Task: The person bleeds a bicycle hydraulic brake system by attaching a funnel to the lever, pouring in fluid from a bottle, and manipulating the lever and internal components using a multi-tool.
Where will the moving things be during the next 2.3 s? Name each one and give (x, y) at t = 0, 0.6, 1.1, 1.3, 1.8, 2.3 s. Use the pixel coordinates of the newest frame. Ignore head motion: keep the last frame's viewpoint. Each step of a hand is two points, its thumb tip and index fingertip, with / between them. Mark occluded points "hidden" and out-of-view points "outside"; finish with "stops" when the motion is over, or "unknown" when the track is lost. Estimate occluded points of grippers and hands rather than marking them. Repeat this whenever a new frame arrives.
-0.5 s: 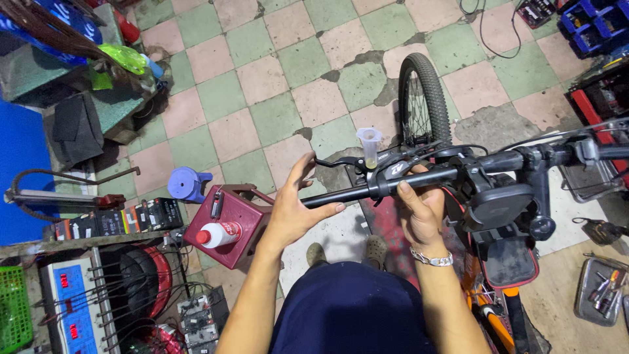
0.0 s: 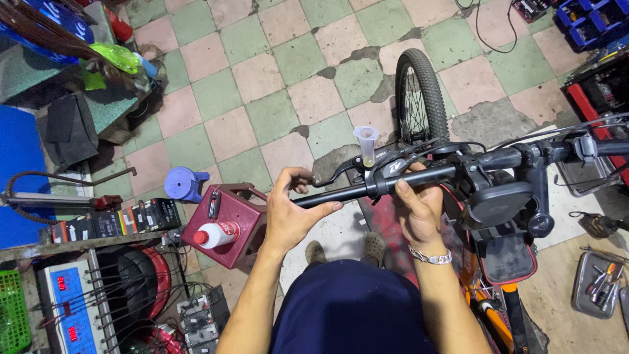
black brake lever: (335, 174) (332, 163) (334, 175) (335, 177) (331, 161) (335, 173)
left hand: (339, 207)/(308, 177) (341, 206)/(303, 152) (336, 205)/(305, 187) (334, 204)/(298, 199) (338, 204)/(307, 163) (335, 204)/(309, 183)

